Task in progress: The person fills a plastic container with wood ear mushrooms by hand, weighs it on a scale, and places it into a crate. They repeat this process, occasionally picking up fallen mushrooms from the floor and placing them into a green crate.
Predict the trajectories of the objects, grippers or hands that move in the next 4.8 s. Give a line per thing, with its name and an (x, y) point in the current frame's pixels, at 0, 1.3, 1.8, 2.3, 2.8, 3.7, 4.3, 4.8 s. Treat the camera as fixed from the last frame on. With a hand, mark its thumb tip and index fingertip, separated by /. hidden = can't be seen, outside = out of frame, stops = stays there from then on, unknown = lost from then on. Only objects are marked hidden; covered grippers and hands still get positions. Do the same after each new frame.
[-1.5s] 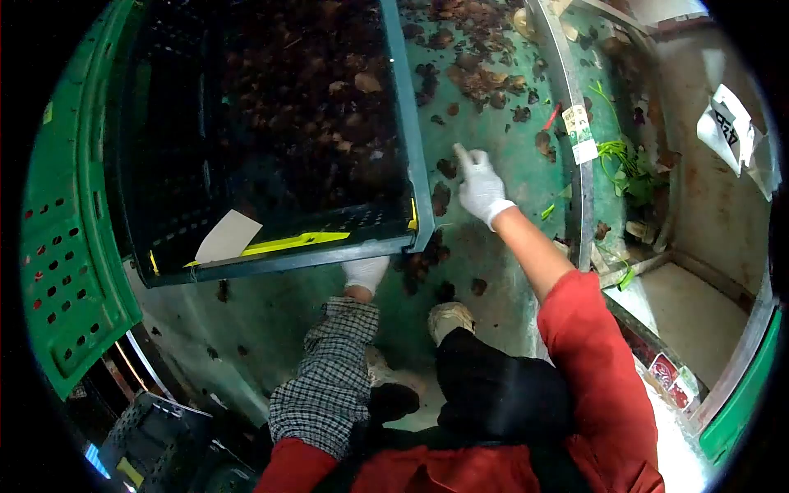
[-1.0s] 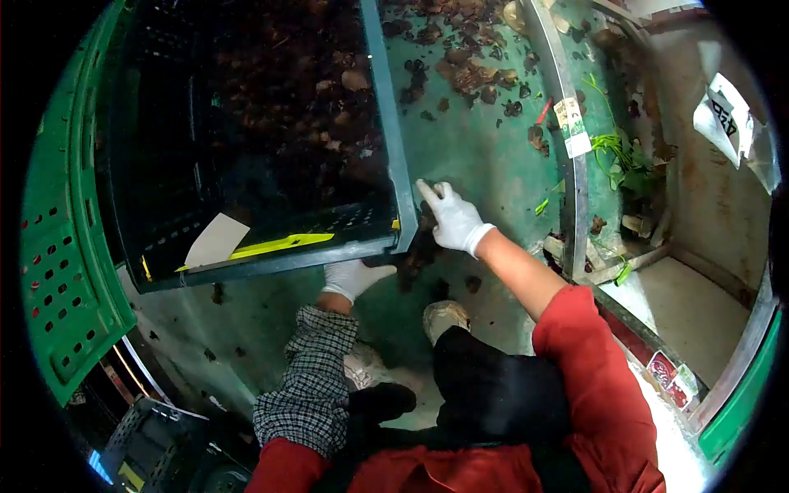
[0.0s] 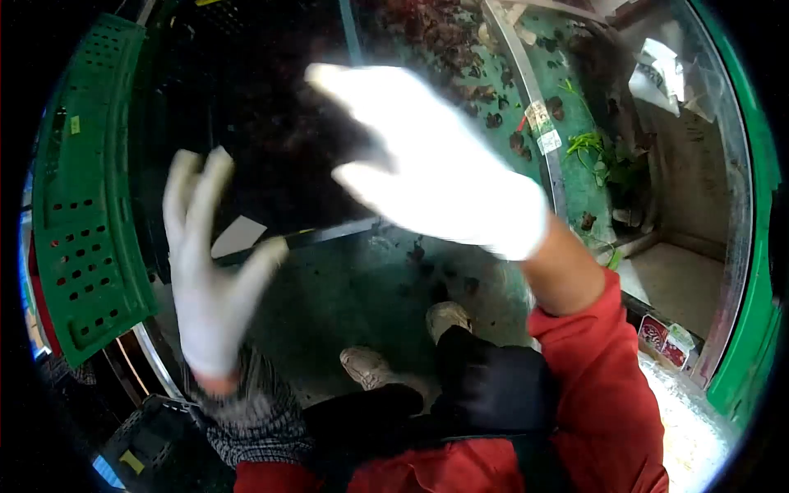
dark green crate with yellow handles: (253, 117) (253, 117) (253, 117) (226, 82) (288, 81) outside stops
small handful of mushroom scraps: (432, 265) (431, 275) (329, 213) hidden hidden hidden hidden hidden
left hand: (268, 240)/(224, 155) (435, 295)/(423, 262) (356, 232)/(297, 163) (177, 247)/(187, 259) (292, 240)/(262, 259) (317, 351)/(295, 327) unknown
right hand: (356, 159)/(330, 73) (436, 295)/(431, 258) (361, 237)/(320, 154) (361, 120)/(380, 71) (507, 109)/(494, 78) (509, 246)/(513, 169) unknown

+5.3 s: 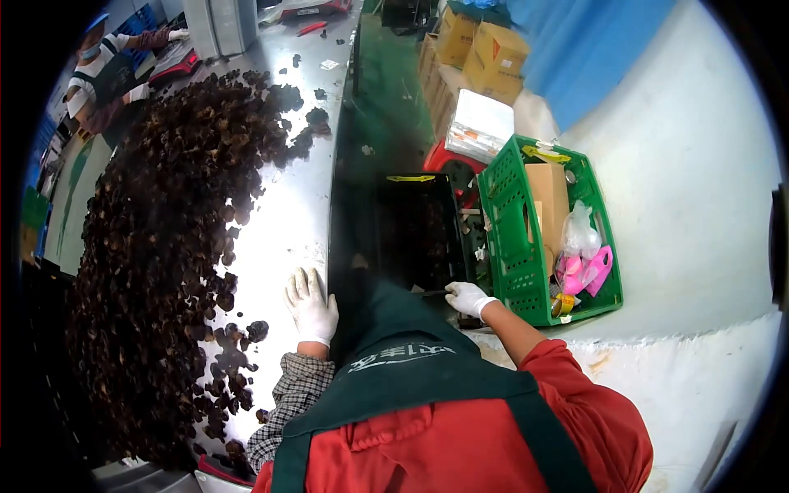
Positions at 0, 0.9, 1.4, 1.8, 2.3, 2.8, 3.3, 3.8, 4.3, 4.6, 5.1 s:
left hand: (330, 297)/(309, 269) (219, 384)/(189, 409) (204, 352)/(175, 342) (192, 337)/(171, 334) (168, 354)/(144, 368) (220, 381)/(191, 391) (255, 369)/(216, 371) (285, 376)/(243, 376) (301, 386)/(252, 408) (289, 388)/(240, 396) (307, 396)/(253, 393)
right hand: (447, 296)/(448, 293) (209, 229)/(200, 195) (184, 310)/(164, 306) (187, 338)/(180, 330) (158, 311)/(143, 297) (207, 279)/(189, 262) (223, 370)/(197, 362) (265, 339)/(234, 337) (291, 393)/(264, 392) (249, 295)/(224, 292) (275, 369)/(252, 373)

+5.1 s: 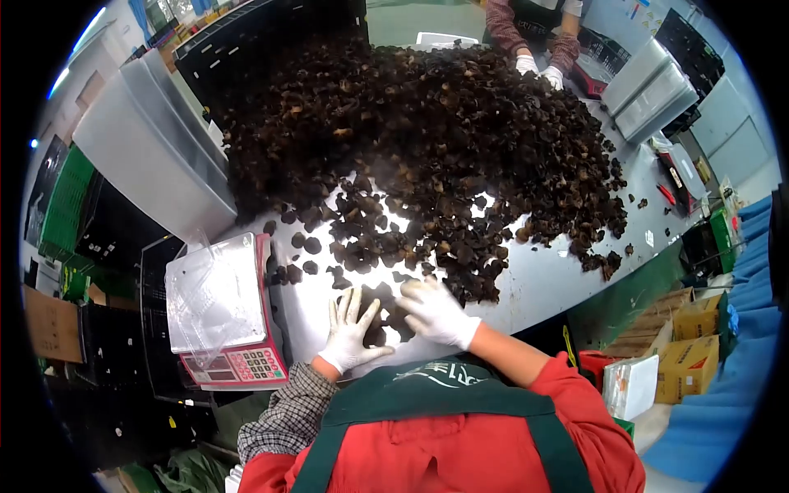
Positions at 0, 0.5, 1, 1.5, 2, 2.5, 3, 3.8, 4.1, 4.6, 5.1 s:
wood ear mushroom piece: hidden hidden hidden (381, 308) (523, 323) hidden hidden hidden hidden hidden hidden
left hand: (390, 353)/(377, 301) (384, 334)/(364, 287) (370, 362)/(332, 310) (354, 320)/(334, 292) (350, 310)/(345, 290) (375, 284)/(375, 274) (356, 297)/(355, 285) (397, 349)/(382, 305) (392, 359)/(359, 303) (383, 360)/(347, 309) (388, 353)/(346, 307)
right hand: (410, 320)/(400, 298) (455, 305)/(457, 273) (492, 298)/(515, 259) (383, 312)/(386, 306) (523, 316)/(521, 314) (434, 303)/(433, 293) (435, 271)/(431, 265) (435, 324)/(430, 307) (437, 283)/(449, 257) (473, 301)/(479, 273) (432, 246)/(428, 238)

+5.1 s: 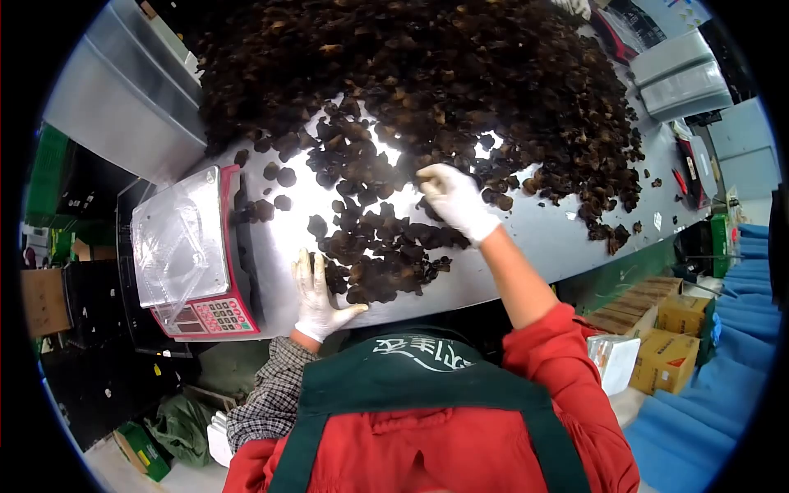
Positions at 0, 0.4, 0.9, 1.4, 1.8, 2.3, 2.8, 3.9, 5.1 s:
large handful of wood ear mushrooms: hidden hidden hidden hidden hidden (411, 249) (387, 234) (392, 175) (140, 255)
small clump of wood ear mushrooms: hidden (463, 222) (551, 251) (489, 207) hidden hidden hidden hidden hidden
right hand: (426, 187)/(423, 177) (536, 281)/(538, 267) (550, 257)/(544, 252) (377, 290)/(366, 260) (459, 227)/(456, 202) (481, 260)/(505, 216) (403, 264)/(409, 202) (432, 171)/(422, 155) (153, 204)/(140, 215)

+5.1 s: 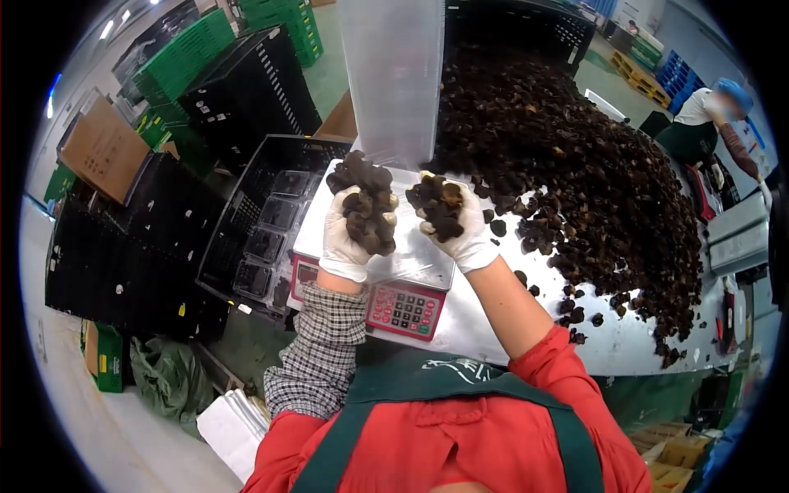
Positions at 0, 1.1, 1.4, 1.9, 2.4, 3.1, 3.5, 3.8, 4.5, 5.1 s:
clear plastic clamshell container: (401, 240) (401, 240) (401, 240) (401, 240) (389, 238) (375, 240) (387, 245) (390, 242) (386, 238) (389, 231)
large handful of wood ear mushrooms: (397, 206) (403, 244) (403, 244) (403, 244) (386, 242) (376, 236) (384, 243) (391, 242) (386, 238) (387, 230)
left hand: (351, 186)/(376, 176) (344, 216)/(352, 191) (285, 201)/(287, 182) (354, 273)/(348, 256) (369, 300)/(364, 282) (362, 295)/(362, 287) (338, 273)/(339, 262) (340, 271)/(342, 266) (344, 271)/(345, 266) (342, 261)/(343, 259)
right hand: (454, 178)/(425, 174) (491, 217)/(485, 205) (458, 210)/(450, 200) (461, 215)/(461, 221) (463, 181)/(455, 191) (406, 286)/(394, 254) (477, 215)/(454, 200) (562, 178)/(531, 156) (554, 188)/(523, 171) (437, 251)/(438, 252)

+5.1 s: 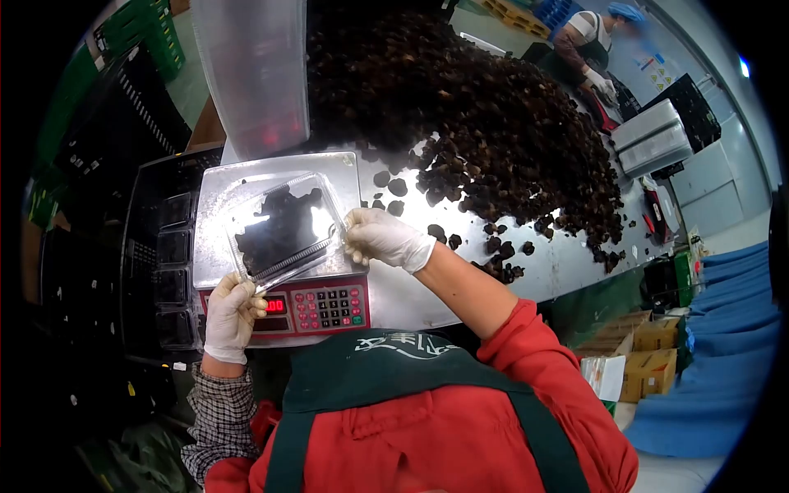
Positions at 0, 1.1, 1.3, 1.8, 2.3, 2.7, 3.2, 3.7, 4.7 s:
clear plastic clamshell container: (284, 230) (276, 229) (276, 229) (276, 229) (259, 227) (171, 215) (179, 246) hidden hidden
large handful of wood ear mushrooms: (281, 230) (274, 229) (274, 229) (274, 229) (256, 229) (173, 227) (179, 246) hidden hidden
left hand: (247, 282)/(247, 279) (399, 317)/(432, 289) (415, 317)/(448, 278) (401, 274)/(398, 267) (232, 272)/(203, 253) (167, 271)/(156, 248) (168, 244)/(172, 248) (168, 71)/(169, 57) unknown
right hand: (343, 234)/(344, 235) (366, 138)/(360, 142) (366, 137)/(357, 143) (380, 127)/(361, 134) (331, 191)/(337, 194) (234, 236)/(245, 224) (450, 197)/(445, 197) (497, 243)/(494, 246) (533, 320)/(533, 316)

